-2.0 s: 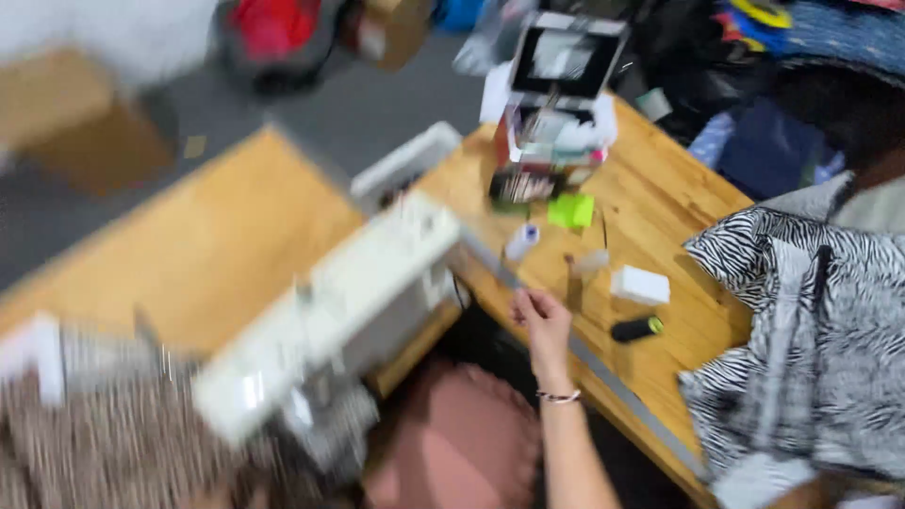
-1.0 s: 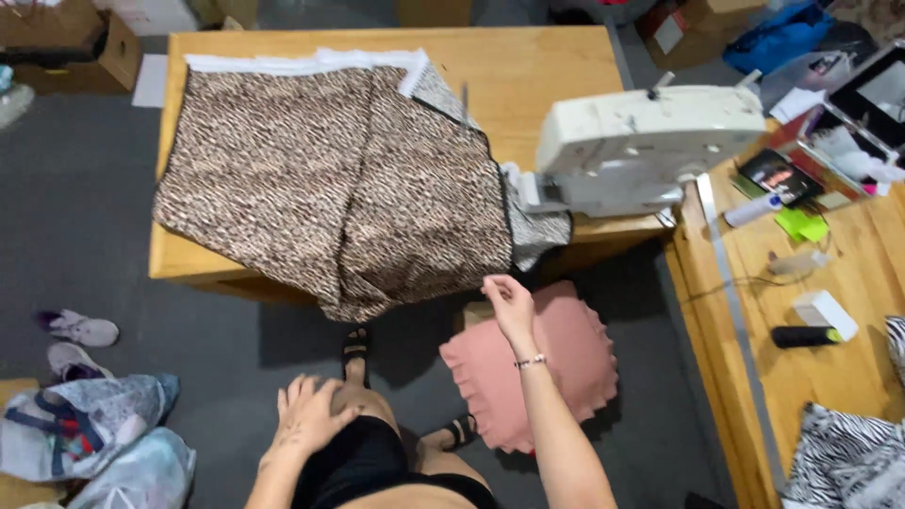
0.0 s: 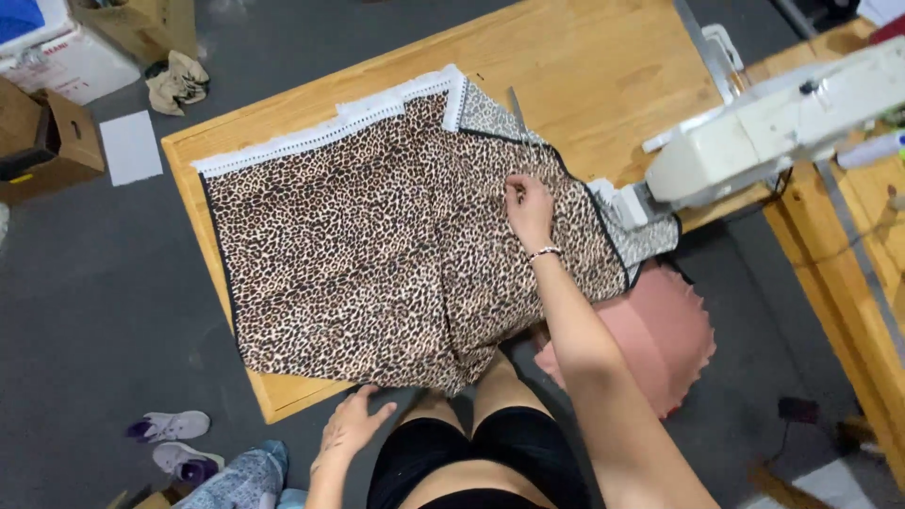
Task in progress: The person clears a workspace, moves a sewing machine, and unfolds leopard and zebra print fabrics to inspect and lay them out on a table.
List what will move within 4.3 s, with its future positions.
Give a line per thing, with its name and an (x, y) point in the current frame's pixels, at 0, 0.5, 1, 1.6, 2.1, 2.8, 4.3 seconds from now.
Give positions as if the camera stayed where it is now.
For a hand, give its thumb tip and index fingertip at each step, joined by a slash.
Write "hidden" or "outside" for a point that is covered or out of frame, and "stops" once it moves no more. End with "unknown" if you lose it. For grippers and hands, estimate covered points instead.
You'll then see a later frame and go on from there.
leopard print fabric: (410, 247) (410, 247) (395, 239) (397, 242) (397, 244) (389, 246) (392, 237)
metal scissors: (520, 120) (524, 121) (551, 109) (575, 103) stops
left hand: (393, 401)/(377, 389) (386, 362)/(368, 385) (382, 358)/(367, 384) (384, 357)/(369, 379) (385, 356)/(368, 377) (383, 356)/(368, 374) (374, 364)/(371, 368)
right hand: (510, 186)/(507, 180) (523, 151)/(521, 143) (563, 137)/(560, 123) (544, 169)/(550, 158) (536, 173)/(543, 163) (526, 172)/(547, 154) (550, 208)/(565, 195)

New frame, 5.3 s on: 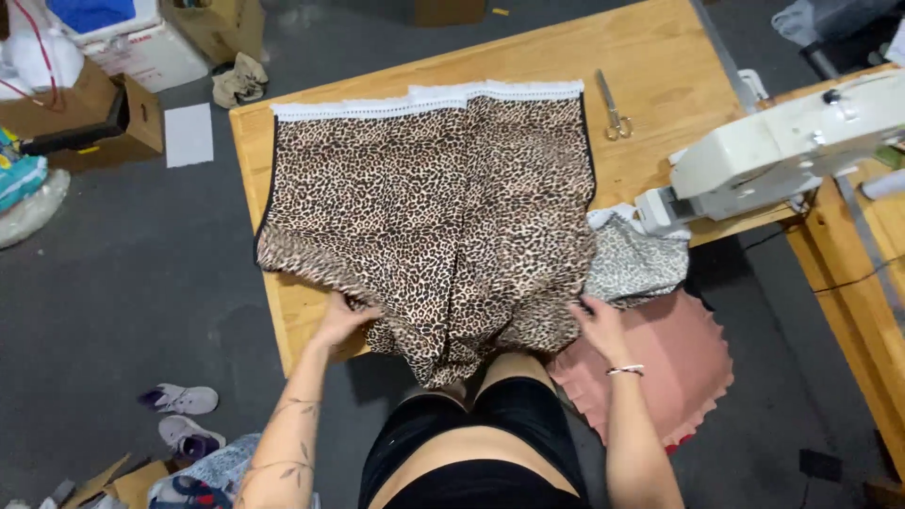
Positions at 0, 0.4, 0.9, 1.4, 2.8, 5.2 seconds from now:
leopard print fabric: (431, 226) (445, 251) (498, 414) outside (504, 454) (451, 414)
left hand: (377, 317)/(352, 286) (420, 331)/(395, 331) (378, 483)/(368, 465) (203, 476)/(199, 436) unknown
right hand: (569, 304)/(580, 298) (539, 343)/(543, 340) (696, 456)/(682, 436) outside outside unknown

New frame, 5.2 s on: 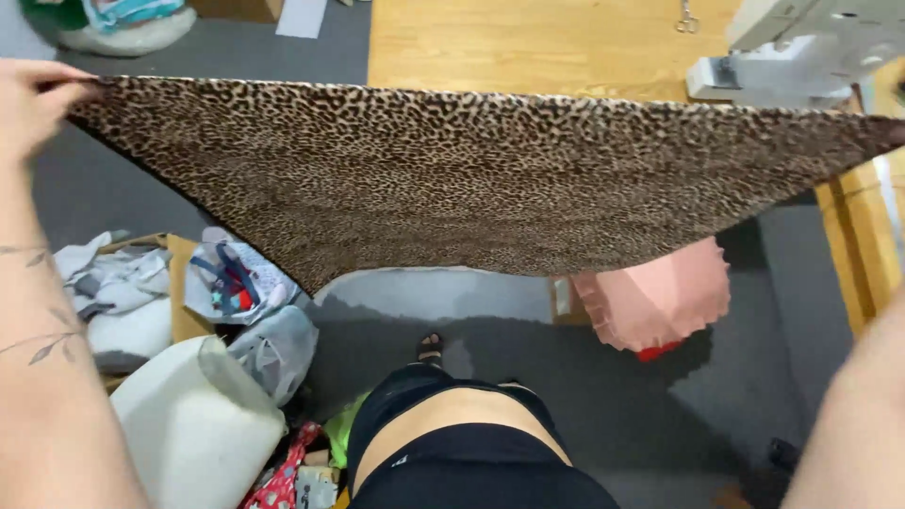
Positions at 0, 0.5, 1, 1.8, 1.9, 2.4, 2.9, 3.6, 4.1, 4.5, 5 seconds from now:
leopard print fabric: (474, 177) (486, 215) (471, 144) (564, 135) (561, 169) (572, 194) (537, 188) (392, 201) (428, 113) (478, 79) (446, 152)

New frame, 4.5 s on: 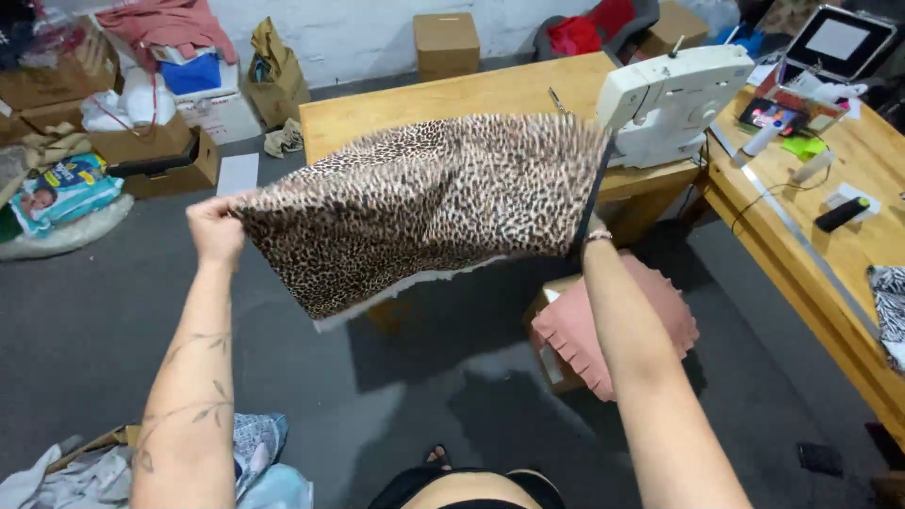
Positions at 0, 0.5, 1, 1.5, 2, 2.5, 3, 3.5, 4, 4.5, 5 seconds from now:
leopard print fabric: (424, 205) (415, 271) (448, 173) (432, 70) (426, 149) stops
left hand: (247, 206)/(251, 218) (242, 183)/(247, 171) (266, 131)/(288, 122) (274, 48)/(281, 39) (348, 212)/(349, 203) (353, 189)/(348, 195) (358, 188)/(344, 181) (358, 181)/(347, 190) (357, 188)/(352, 202) (360, 196)/(353, 208) (361, 199)/(353, 212)
right hand: (572, 244)/(568, 211) (562, 139)/(567, 148) (603, 113)/(615, 108) (572, 0)/outside (543, 170)/(538, 169) (505, 149)/(519, 150) stops

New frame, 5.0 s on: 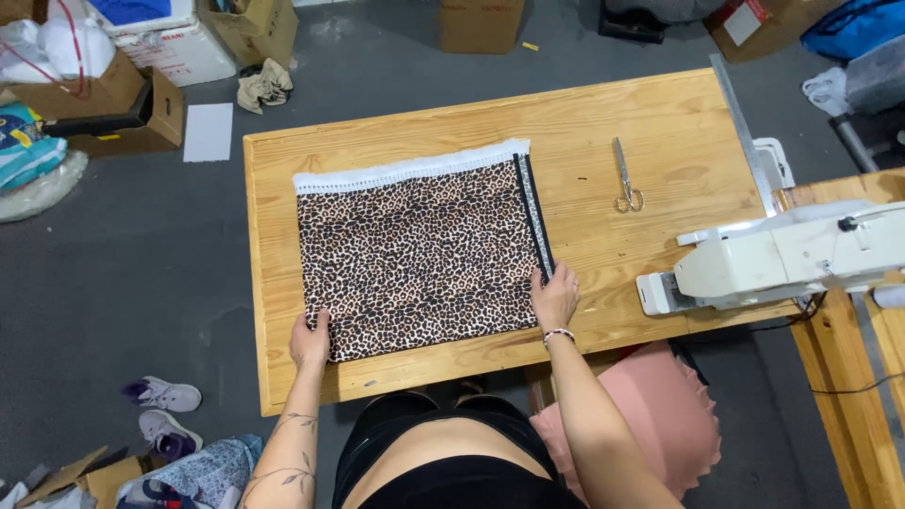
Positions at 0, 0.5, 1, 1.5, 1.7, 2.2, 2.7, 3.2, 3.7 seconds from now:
leopard print fabric: (420, 252) (431, 273) (430, 265) (437, 263) (444, 271) (452, 277) (445, 281) (304, 374) outside
left hand: (327, 309)/(318, 316) (369, 320)/(369, 316) (486, 331)/(482, 330) (451, 368)/(438, 309) (440, 374)/(454, 320) (454, 385)/(448, 332) (459, 385)/(446, 348) (272, 440)/(282, 412) outside
right hand: (534, 272)/(553, 261) (419, 353)/(412, 322) (500, 291)/(464, 294) (495, 302)/(498, 299) (506, 320)/(507, 319) (500, 339)/(506, 342) (461, 284)/(485, 281) (324, 390)/(310, 369) outside

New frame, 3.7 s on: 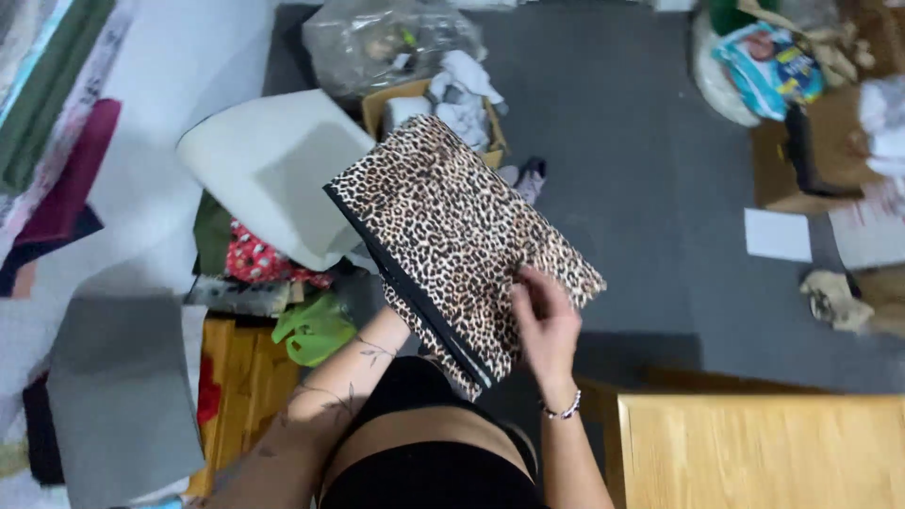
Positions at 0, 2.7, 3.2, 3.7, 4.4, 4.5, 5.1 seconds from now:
right hand: (509, 291)/(521, 269) outside outside outside outside unknown

